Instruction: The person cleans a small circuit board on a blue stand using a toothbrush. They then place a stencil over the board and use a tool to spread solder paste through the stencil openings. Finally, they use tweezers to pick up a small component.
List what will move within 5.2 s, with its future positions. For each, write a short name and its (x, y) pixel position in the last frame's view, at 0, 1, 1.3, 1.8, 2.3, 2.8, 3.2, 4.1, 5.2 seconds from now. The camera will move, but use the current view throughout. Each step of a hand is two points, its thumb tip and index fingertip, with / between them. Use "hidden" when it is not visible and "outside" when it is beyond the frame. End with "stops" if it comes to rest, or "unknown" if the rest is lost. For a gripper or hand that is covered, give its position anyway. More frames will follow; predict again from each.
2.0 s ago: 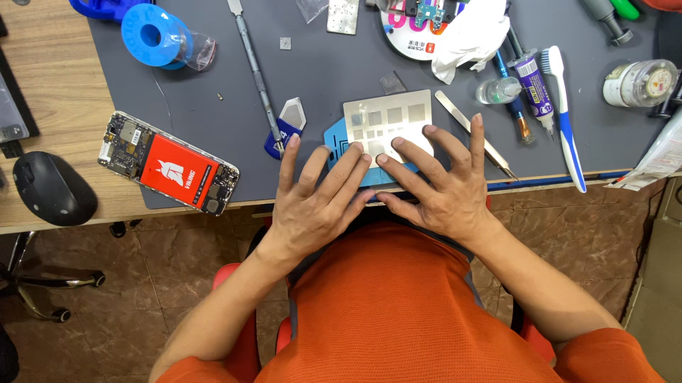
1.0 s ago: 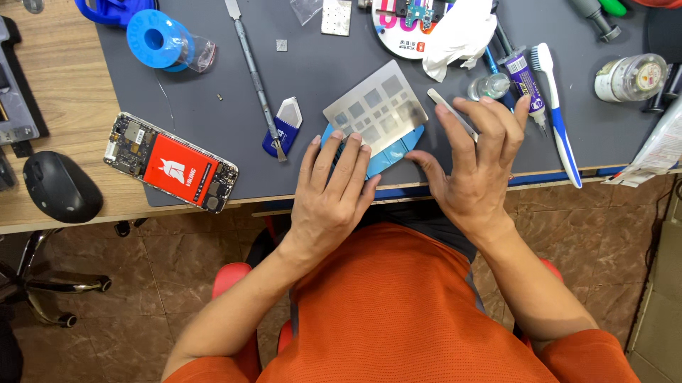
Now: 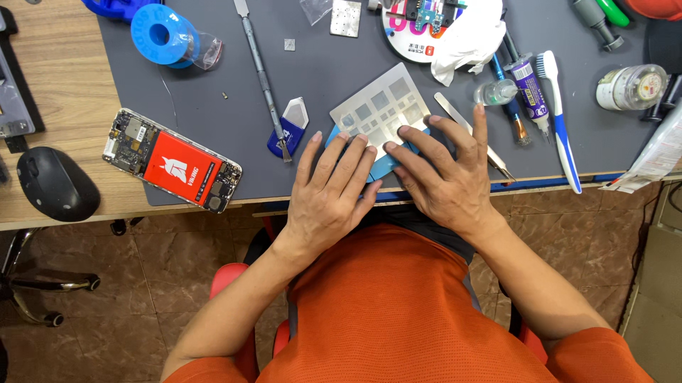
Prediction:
silver metal stencil: (380, 111) (382, 116) (383, 139) (383, 134) (382, 133) (383, 138) (383, 142) (385, 131) (384, 130)
left hand: (380, 179)/(373, 148) (378, 176)/(329, 132) (353, 188)/(328, 133) (369, 187)/(341, 138) (362, 186)/(355, 160) (362, 190)/(355, 164) (363, 194)/(356, 167) (362, 181)/(355, 156) (363, 179)/(356, 153)
right hand: (395, 165)/(388, 145) (430, 154)/(449, 124) (429, 154)/(450, 116) (404, 139)/(432, 98) (406, 136)/(425, 103) (410, 138)/(423, 108) (412, 140)/(425, 112) (416, 130)/(429, 103) (415, 130)/(428, 101)

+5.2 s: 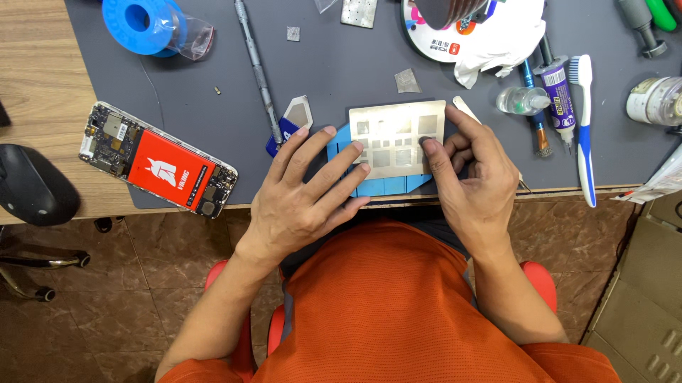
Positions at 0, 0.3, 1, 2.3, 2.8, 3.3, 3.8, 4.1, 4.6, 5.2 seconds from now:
silver metal stencil: (397, 139) (397, 139) (396, 139) (397, 139) (396, 143) (391, 149) (411, 144) (402, 148) (413, 141) (404, 145)
double-ended metal spatula: (259, 72) (259, 72) (259, 72) hidden hidden (249, 53) (280, 239) (517, 279) outside outside
clear round jar lid: (671, 101) (671, 101) (671, 101) (671, 101) (671, 101) (671, 101) (671, 101) (671, 101) (679, 101) (633, 149)
left hand: (371, 193)/(365, 164) (372, 194)/(365, 164) (370, 194)/(366, 164) (371, 194)/(367, 166) (371, 195)/(365, 167) (366, 215)/(360, 175) (372, 206)/(370, 166) (378, 201)/(374, 172) (381, 185)/(377, 169) (378, 193)/(376, 171)
right hand: (431, 140)/(448, 109) (432, 140)/(448, 108) (431, 140)/(447, 109) (400, 197)/(421, 164) (388, 201)/(390, 163) (238, 68)/(285, 57) (211, 192)/(213, 182) (464, 216)/(464, 200) (670, 112)/outside outside

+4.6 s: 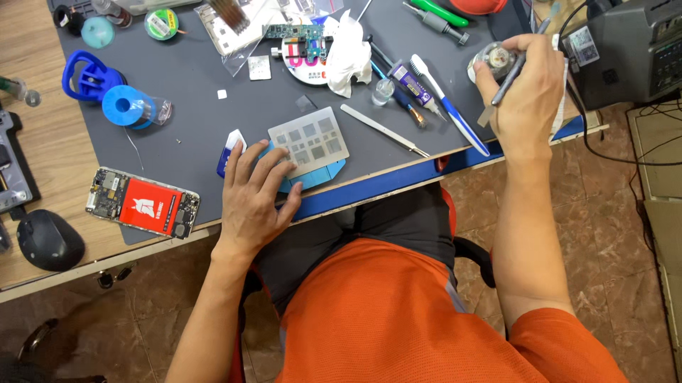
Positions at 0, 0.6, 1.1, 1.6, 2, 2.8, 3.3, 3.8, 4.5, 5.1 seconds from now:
double-ended metal spatula: (516, 68) (561, 114) (563, 102) (566, 88) (574, 90) (554, 105) (565, 96) (562, 93) (542, 88) (395, 174)
clear round jar lid: (497, 59) (491, 101) stops
right hand: (480, 65)/(510, 48) (546, 93)/(555, 61) (525, 71)/(522, 63) (519, 70)/(519, 55) (523, 71)/(520, 62) (509, 79)/(512, 77) (513, 72)/(518, 73) (508, 72)/(510, 65) (521, 76)/(521, 74) (368, 168)/(366, 167)

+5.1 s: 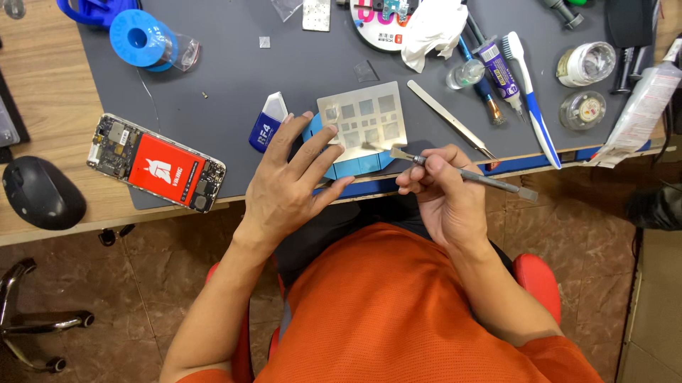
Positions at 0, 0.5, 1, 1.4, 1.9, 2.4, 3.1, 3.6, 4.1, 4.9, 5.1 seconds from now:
double-ended metal spatula: (460, 172) outside outside outside (680, 116) (654, 132) (384, 225) (375, 219) (371, 224) (371, 222) (378, 224)
right hand: (432, 160)/(429, 158) (651, 83)/(655, 77) (627, 77)/(626, 76) (628, 78)/(626, 81) (624, 79)/(620, 79) (608, 106)/(597, 103) (358, 178)/(363, 178) (352, 172)/(356, 170) (351, 176)/(355, 181) (352, 173)/(358, 183) (356, 173)/(361, 178)

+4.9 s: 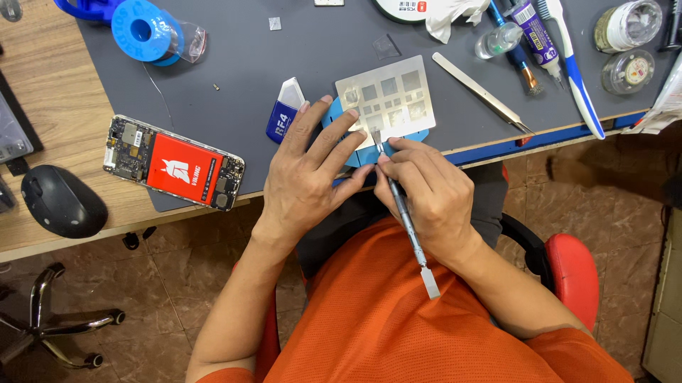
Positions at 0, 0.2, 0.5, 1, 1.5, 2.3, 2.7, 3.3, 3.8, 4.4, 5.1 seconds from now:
double-ended metal spatula: (404, 211) (412, 212) (408, 211) (413, 212) (399, 207) (420, 207) (419, 210) (414, 208) (406, 219) (410, 218) (413, 200)
right hand: (380, 160)/(387, 170) (384, 159)/(391, 164) (382, 156)/(388, 164) (384, 156)/(391, 163) (378, 155)/(384, 168) (384, 157)/(389, 159) (384, 156)/(391, 160) (383, 157)/(389, 160) (380, 165)/(389, 177) (384, 164)/(390, 172) (384, 154)/(387, 152)

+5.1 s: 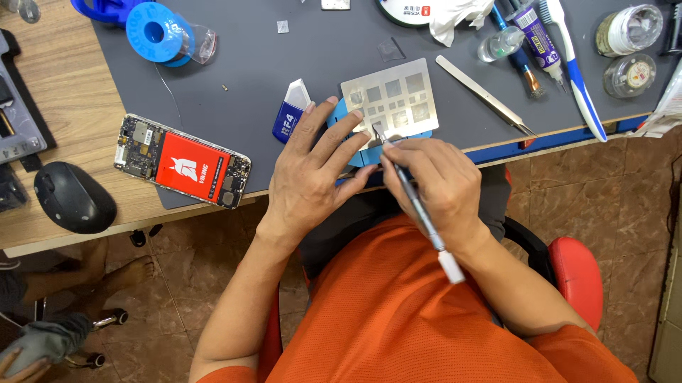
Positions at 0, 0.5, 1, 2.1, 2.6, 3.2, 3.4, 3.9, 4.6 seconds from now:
double-ended metal spatula: (416, 200) (414, 207) (404, 210) (421, 203) (423, 208) (427, 214) (417, 210) stops
right hand: (388, 154)/(391, 153) (388, 171)/(390, 156) (383, 166)/(386, 165) (388, 161)/(387, 150) (388, 164)/(388, 154) (401, 173)/(394, 159) (395, 171)/(388, 156) stops

